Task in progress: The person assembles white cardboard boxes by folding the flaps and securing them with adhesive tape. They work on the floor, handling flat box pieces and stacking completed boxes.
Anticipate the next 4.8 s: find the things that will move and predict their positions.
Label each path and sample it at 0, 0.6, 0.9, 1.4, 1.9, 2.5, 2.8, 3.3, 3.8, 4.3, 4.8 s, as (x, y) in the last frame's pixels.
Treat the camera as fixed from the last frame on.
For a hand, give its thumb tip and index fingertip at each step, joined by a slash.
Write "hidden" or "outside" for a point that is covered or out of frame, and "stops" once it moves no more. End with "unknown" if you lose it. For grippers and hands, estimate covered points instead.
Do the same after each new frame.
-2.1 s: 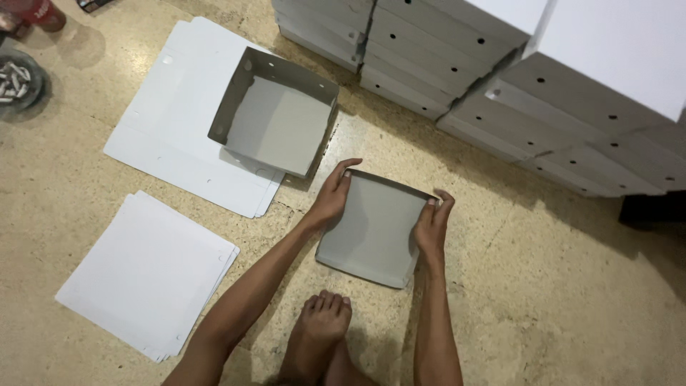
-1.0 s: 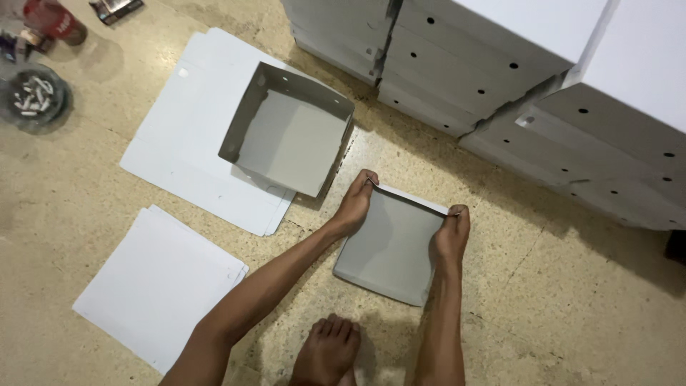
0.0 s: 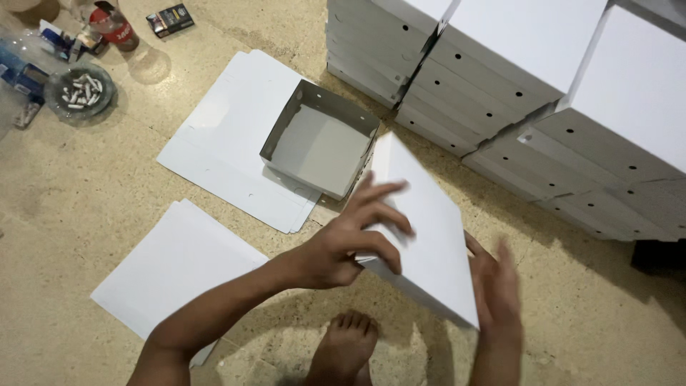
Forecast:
white cardboard box lid: (420, 231) (375, 162) (399, 196) (460, 270) (448, 270) (419, 283) (416, 282) (415, 274) (416, 270) (413, 284) (406, 284)
cardboard box base with holes: (319, 140) (311, 138) (336, 161) (399, 246) (405, 309) hidden hidden hidden hidden hidden hidden
left hand: (376, 250)/(396, 270) (288, 141)/(274, 114) (300, 167)/(306, 146) (374, 251)/(373, 227) (394, 262)/(387, 251) (370, 282)/(364, 272) (367, 289)/(358, 282) (366, 294)/(358, 281) (369, 293)/(357, 272) (410, 226)/(403, 219) (401, 225)/(384, 225)
right hand: (503, 238)/(456, 231) (416, 172)/(411, 169) (441, 206)/(438, 201) (507, 289)/(503, 278) (490, 279)/(486, 281) (464, 308)/(471, 294) (450, 330)/(449, 322) (442, 334)/(431, 331) (444, 329)/(438, 323) (463, 249)/(456, 248) (454, 248)/(448, 255)

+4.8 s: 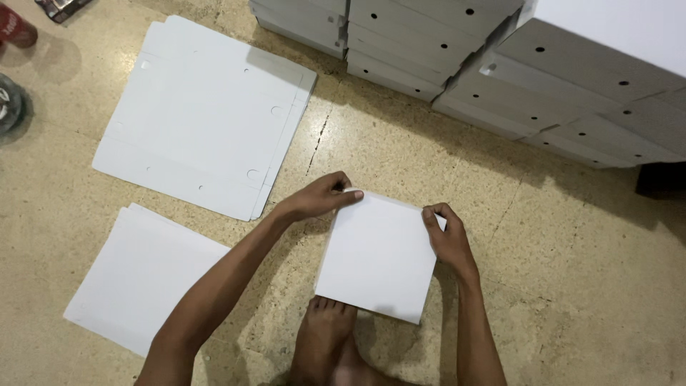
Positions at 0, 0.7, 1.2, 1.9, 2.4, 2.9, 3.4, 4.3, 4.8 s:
white cardboard box lid: (378, 256) (375, 255) (376, 255) (375, 256) (378, 254) (420, 217) (550, 34) outside outside
cardboard box base with holes: hidden hidden hidden hidden hidden hidden (527, 159) (622, 39) (631, 26)
left hand: (360, 196)/(347, 198) (356, 198)/(345, 192) (356, 192)/(348, 189) (355, 191)/(356, 187) (346, 245)/(344, 232) (393, 249)/(369, 195) (534, 73)/outside outside (310, 141)/(305, 122)
right hand: (427, 209)/(423, 217) (417, 218)/(414, 217) (418, 216)/(412, 218) (434, 216)/(425, 218) (419, 278)/(424, 265) (489, 271)/(477, 251) outside (682, 66)/outside (440, 165)/(459, 143)

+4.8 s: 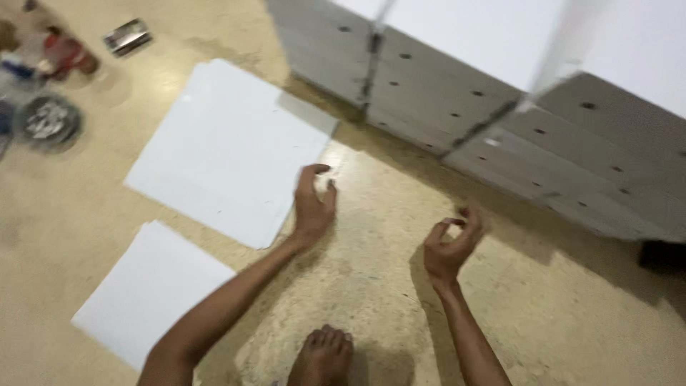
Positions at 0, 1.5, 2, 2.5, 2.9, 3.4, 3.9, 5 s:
grey and white die-cut box blank: (230, 152) (226, 146) (153, 100) (282, 201) (377, 280) (396, 274) (388, 267) (392, 269)
left hand: (328, 183)/(326, 166) (284, 194)/(248, 153) (88, 183)/(89, 136) (187, 207)/(200, 182) (324, 259)/(323, 217) (386, 258)/(379, 226) (387, 259)/(387, 231) (312, 299)/(295, 271)
right hand: (448, 221)/(468, 204) (288, 95)/(294, 101) (283, 54)/(278, 65) (368, 199)/(379, 180) (448, 274)/(458, 253) (438, 261)/(456, 249) (395, 254)/(422, 237) (417, 349)/(437, 345)

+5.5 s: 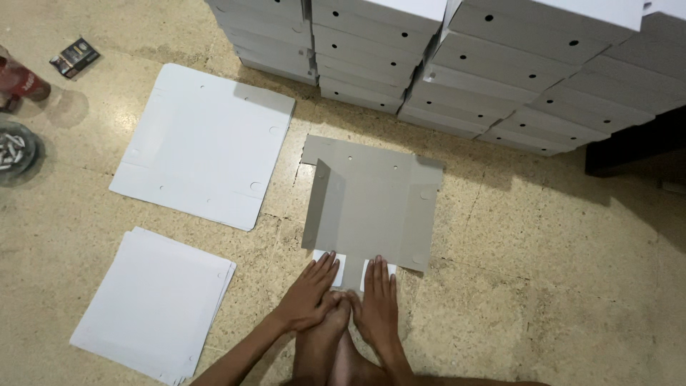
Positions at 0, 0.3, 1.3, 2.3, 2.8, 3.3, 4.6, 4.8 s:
left hand: (340, 293)/(339, 261) (277, 234)/(290, 243) (363, 170)/(357, 163) (319, 148)/(328, 142) (316, 155)/(320, 148) (338, 155)/(339, 141) (310, 159)/(312, 161) (311, 164)/(313, 159)
right hand: (349, 289)/(372, 261) (421, 271)/(410, 266) (381, 167)/(406, 158) (443, 175)/(444, 163) (429, 194)/(434, 185) (423, 200)/(435, 174) (437, 190)/(440, 187) (435, 190)/(437, 181)

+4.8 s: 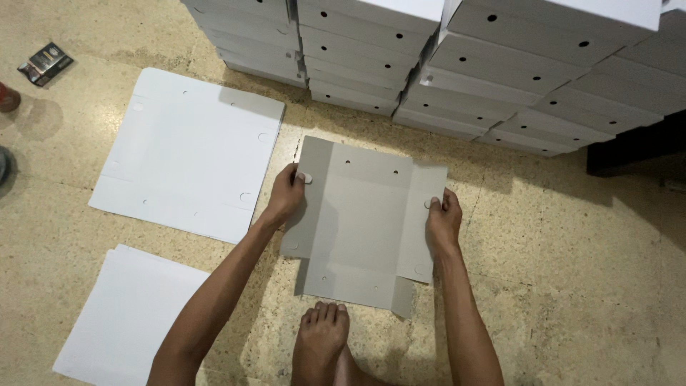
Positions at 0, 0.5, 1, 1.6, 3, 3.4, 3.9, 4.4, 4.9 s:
grey and white die-cut box blank: (362, 225) (361, 230) (361, 232) (367, 241) (373, 247) stops
left hand: (303, 174)/(305, 167) (299, 169)/(306, 169) (311, 170)/(317, 163) (327, 174)/(329, 174) (338, 167)/(348, 167) (336, 167)/(345, 170) (334, 166)/(345, 169) (345, 175)/(351, 168) (343, 183)/(359, 173)
right hand: (434, 199)/(436, 188) (430, 211)/(432, 193) (419, 183)/(433, 161) (351, 147)/(347, 145) (454, 227)/(466, 221) (450, 236)/(458, 223) (455, 232)/(465, 222) (441, 230)/(447, 222) (447, 216)/(442, 217)

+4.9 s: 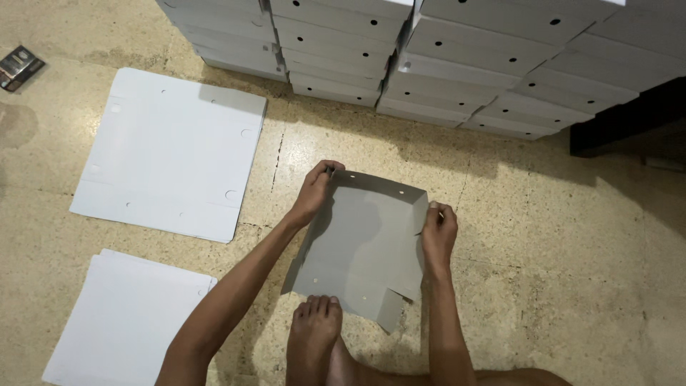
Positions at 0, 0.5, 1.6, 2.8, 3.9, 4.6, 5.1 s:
grey and white die-cut box blank: (360, 240) (357, 241) (354, 239) (348, 237) stops
left hand: (327, 175)/(343, 165) (324, 173)/(342, 170) (331, 153)/(339, 152) (402, 202)/(401, 180) (398, 199)/(391, 188) (398, 206)/(403, 197) (396, 213)/(403, 192)
right hand: (433, 203)/(428, 204) (414, 211)/(416, 201) (416, 211)/(417, 190) (411, 208)/(406, 210) (403, 203)/(401, 207) (407, 203)/(398, 202) (404, 196)/(403, 189)

